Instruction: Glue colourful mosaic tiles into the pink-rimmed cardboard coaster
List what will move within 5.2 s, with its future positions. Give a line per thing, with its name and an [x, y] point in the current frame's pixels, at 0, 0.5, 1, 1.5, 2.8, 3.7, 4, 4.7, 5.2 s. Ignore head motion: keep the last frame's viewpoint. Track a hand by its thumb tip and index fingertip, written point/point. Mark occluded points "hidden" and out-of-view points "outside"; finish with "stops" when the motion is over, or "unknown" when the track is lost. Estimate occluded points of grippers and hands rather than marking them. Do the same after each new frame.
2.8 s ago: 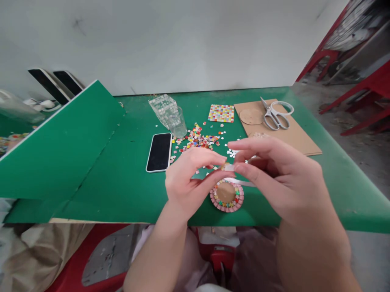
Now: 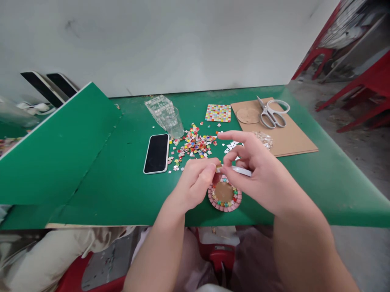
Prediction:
roll of white double-sided tape: [239, 170] [240, 171] [239, 171] [238, 171] hidden [292, 162] [311, 165] stops
yellow mosaic tile: [219, 170] [219, 172] [218, 171] [219, 169] hidden hidden hidden [218, 146] [221, 152]
left hand: [216, 162]/[215, 185] [217, 165]/[219, 188] [216, 165]/[217, 187] [216, 167]/[208, 185] [196, 147]/[193, 160] [215, 148]/[214, 148] [214, 145]/[216, 142] [219, 152]/[217, 138] [221, 156]/[220, 145]
right hand: [228, 170]/[218, 139] [225, 171]/[220, 134] [226, 172]/[218, 138] [227, 170]/[216, 148] [258, 144]/[249, 144] [285, 141]/[283, 133] [235, 147]/[224, 143] [227, 149]/[221, 149] [230, 153]/[225, 155]

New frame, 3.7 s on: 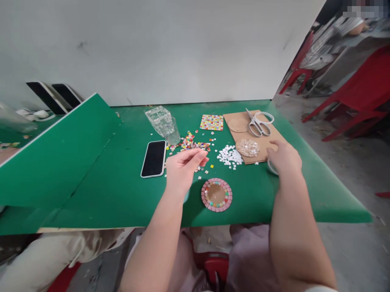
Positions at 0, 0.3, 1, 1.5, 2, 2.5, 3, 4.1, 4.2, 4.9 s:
yellow mosaic tile: hidden hidden [208, 150] [209, 154] [210, 155] [211, 155] [211, 155] hidden hidden [214, 155]
left hand: [205, 151]/[205, 152] [204, 149]/[207, 147] [209, 154]/[207, 144] [210, 158]/[209, 149] [211, 159]/[210, 150] [210, 160]/[210, 150] [211, 161]/[211, 150] stops
right hand: [268, 148]/[267, 141] [222, 151]/[213, 148] [215, 152]/[210, 152] [216, 155]/[212, 157] [216, 155]/[212, 157] [218, 155]/[212, 157] [218, 155]/[213, 158] [219, 155]/[213, 159] [219, 155]/[214, 159] [220, 155]/[217, 158]

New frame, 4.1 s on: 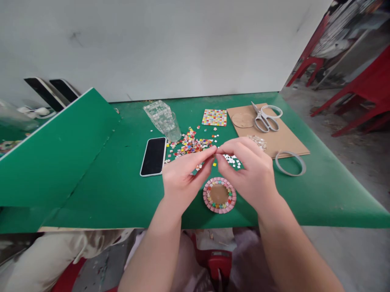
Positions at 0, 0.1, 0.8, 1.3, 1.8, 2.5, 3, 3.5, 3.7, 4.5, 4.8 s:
yellow mosaic tile: hidden hidden [217, 154] [216, 153] [216, 160] [216, 167] [230, 166] [231, 176] [228, 177] [221, 185] [219, 186]
left hand: [211, 161]/[219, 147] [211, 161]/[220, 148] [213, 161]/[217, 148] [213, 160]/[217, 147] [207, 156]/[210, 148] [214, 172]/[223, 154] [223, 208]/[225, 177] [208, 199]/[230, 185] [207, 186]/[212, 177] [207, 175]/[216, 173] [201, 177]/[210, 180]
right hand: [222, 154]/[216, 159] [222, 154]/[217, 159] [223, 154]/[220, 158] [222, 151]/[220, 154] [243, 150]/[235, 149] [218, 170]/[215, 170] [231, 167]/[229, 165] [232, 177]/[231, 175] [229, 178]/[228, 176] [223, 184]/[221, 183] [221, 184]/[220, 185]

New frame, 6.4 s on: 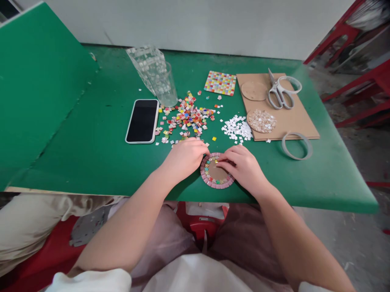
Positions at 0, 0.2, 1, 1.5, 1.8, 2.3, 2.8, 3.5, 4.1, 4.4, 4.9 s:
left hand: [201, 151]/[208, 157] [200, 151]/[208, 157] [202, 152]/[211, 157] [201, 152]/[210, 157] [201, 152]/[210, 158] [202, 152]/[210, 158] [202, 152]/[210, 157] [202, 152]/[209, 156] [210, 160]/[212, 160] [208, 156]/[212, 157] [184, 136]/[196, 137]

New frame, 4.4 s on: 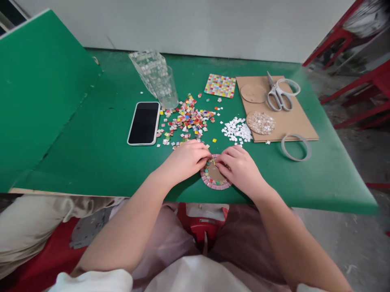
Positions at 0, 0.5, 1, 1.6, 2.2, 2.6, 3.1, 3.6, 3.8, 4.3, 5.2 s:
roll of white double-sided tape: [296, 148] [296, 148] [296, 148] [298, 148] [297, 147] [295, 148] [265, 139] [239, 146] [240, 144] [240, 149] [236, 158]
yellow mosaic tile: [214, 140] [214, 140] [214, 140] hidden hidden [215, 142] [222, 136] [224, 139] [225, 137] [221, 141] [224, 149]
left hand: [208, 157]/[212, 159] [185, 138]/[197, 139] [185, 134]/[187, 132] [213, 142]/[216, 136] [214, 146]/[212, 146] [214, 142]/[212, 142] [219, 138]/[222, 137] [225, 142]/[227, 119] [226, 143]/[228, 133] [227, 145]/[221, 138] [230, 152]/[223, 148]
right hand: [218, 161]/[217, 164] [217, 161]/[215, 164] [224, 155]/[221, 157] [283, 136]/[287, 129] [283, 137]/[283, 131] [282, 140]/[284, 131] [281, 130]/[278, 121] [245, 139]/[240, 136] [243, 139]/[237, 136] [241, 141]/[235, 133] [232, 150]/[227, 131]

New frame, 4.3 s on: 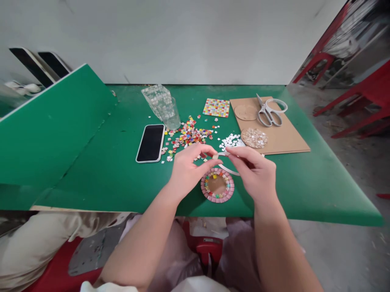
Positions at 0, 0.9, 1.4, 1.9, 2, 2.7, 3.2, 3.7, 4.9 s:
roll of white double-sided tape: [231, 164] [228, 172] [228, 172] [229, 171] [230, 171] [229, 171] stops
yellow mosaic tile: [216, 157] [219, 164] [218, 165] [218, 165] [218, 164] [218, 164] [219, 163] hidden hidden
left hand: [221, 160]/[216, 155] [224, 167]/[218, 163] [224, 167]/[218, 164] [223, 169]/[219, 163] [223, 172]/[222, 158] [221, 167]/[222, 163] [218, 161]/[219, 166] [220, 160]/[219, 170] [218, 157]/[215, 172]
right hand: [232, 157]/[226, 150] [226, 164]/[220, 149] [225, 165]/[220, 149] [224, 165]/[219, 151] [225, 164]/[220, 150] [225, 165]/[218, 151] [226, 165]/[217, 153] [225, 166]/[215, 154] [224, 162]/[214, 157]

